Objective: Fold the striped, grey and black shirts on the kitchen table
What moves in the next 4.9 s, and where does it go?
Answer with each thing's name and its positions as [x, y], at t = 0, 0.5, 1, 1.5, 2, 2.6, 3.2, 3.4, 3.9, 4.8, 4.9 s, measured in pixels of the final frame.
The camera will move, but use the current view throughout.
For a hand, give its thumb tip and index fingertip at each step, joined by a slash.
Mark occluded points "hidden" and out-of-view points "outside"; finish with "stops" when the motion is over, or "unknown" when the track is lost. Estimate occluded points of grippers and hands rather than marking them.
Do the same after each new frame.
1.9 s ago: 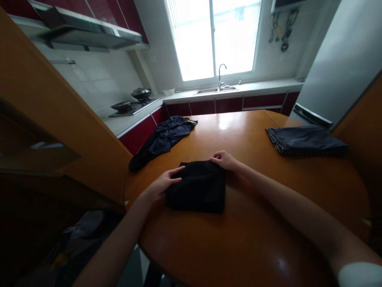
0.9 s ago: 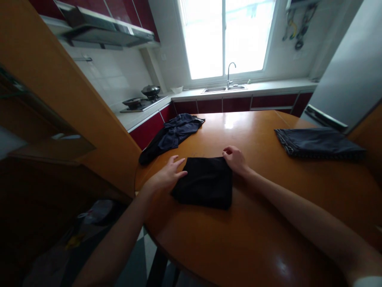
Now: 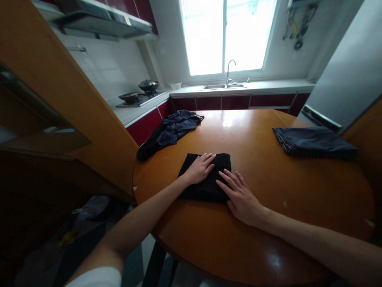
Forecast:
black shirt: [207, 177] [207, 177] [207, 177] [205, 177] [209, 178] [208, 176] [208, 176] [208, 177] [206, 181] [225, 164] [226, 163]
left hand: [214, 165]/[217, 156] [214, 165]/[216, 155] [199, 151]/[203, 145] [192, 157]/[190, 153] [195, 159]/[194, 156] [209, 172]/[211, 160] [217, 214]/[227, 191] [215, 220]/[228, 196] [211, 164]/[210, 153] [207, 179]/[218, 179] [200, 171]/[210, 173]
right hand: [233, 201]/[216, 182] [231, 205]/[215, 186] [225, 190]/[216, 175] [222, 155]/[221, 153] [224, 155]/[223, 156] [213, 190]/[206, 176] [217, 172]/[214, 160] [218, 159]/[217, 154] [222, 158]/[221, 152] [250, 170]/[250, 172] [252, 186]/[248, 187]

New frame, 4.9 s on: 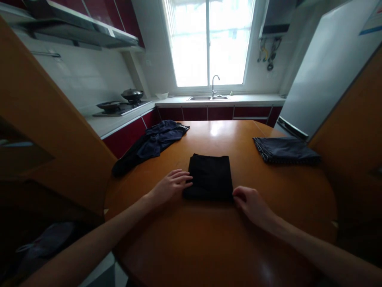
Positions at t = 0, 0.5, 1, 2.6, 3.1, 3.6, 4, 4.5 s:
black shirt: [209, 176] [206, 179] [207, 182] [288, 126] [289, 140] [289, 141] [286, 143] [281, 146]
left hand: [184, 186]/[194, 187] [220, 206]/[225, 188] [181, 214]/[182, 200] [273, 125]/[264, 123] [281, 137]/[269, 133] [282, 142]/[269, 136] [276, 138]/[267, 134] unknown
right hand: [236, 198]/[233, 200] [222, 160]/[224, 163] [217, 169]/[221, 166] [300, 123]/[302, 125] [305, 141]/[307, 141] [293, 130]/[295, 129] stops

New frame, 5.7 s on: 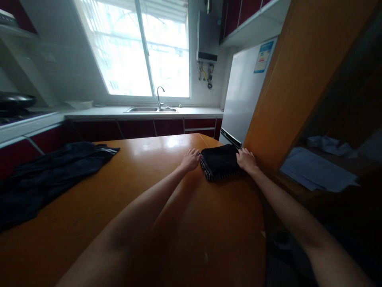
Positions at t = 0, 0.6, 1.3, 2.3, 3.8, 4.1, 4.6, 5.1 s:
dark blue-grey shirt: [53, 172] [53, 172] [53, 172] [62, 178] [70, 182] [89, 187] [128, 197] [131, 189]
left hand: [201, 156]/[199, 151] [150, 196]/[155, 187] [145, 217]/[151, 202] [55, 213]/[55, 205] [93, 202]/[95, 205] [132, 217]/[130, 220] [116, 207]/[120, 206] [95, 205]/[103, 194]
right hand: [236, 154]/[236, 151] [181, 198]/[189, 181] [159, 207]/[163, 193] [167, 206]/[168, 195] [167, 206]/[168, 195] [168, 204]/[167, 195] [150, 222]/[144, 212] [169, 206]/[161, 210]

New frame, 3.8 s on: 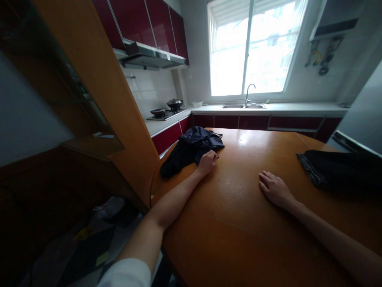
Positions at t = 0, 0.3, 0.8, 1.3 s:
dark blue-grey shirt: [201, 143] [209, 149] [227, 164] [228, 160]
left hand: [217, 156]/[217, 159] [238, 175]/[236, 176] [232, 164]/[233, 164] [219, 159]/[222, 154]
right hand: [260, 182]/[259, 175] [261, 181]/[259, 175] [255, 184]/[249, 175] [264, 182]/[255, 183]

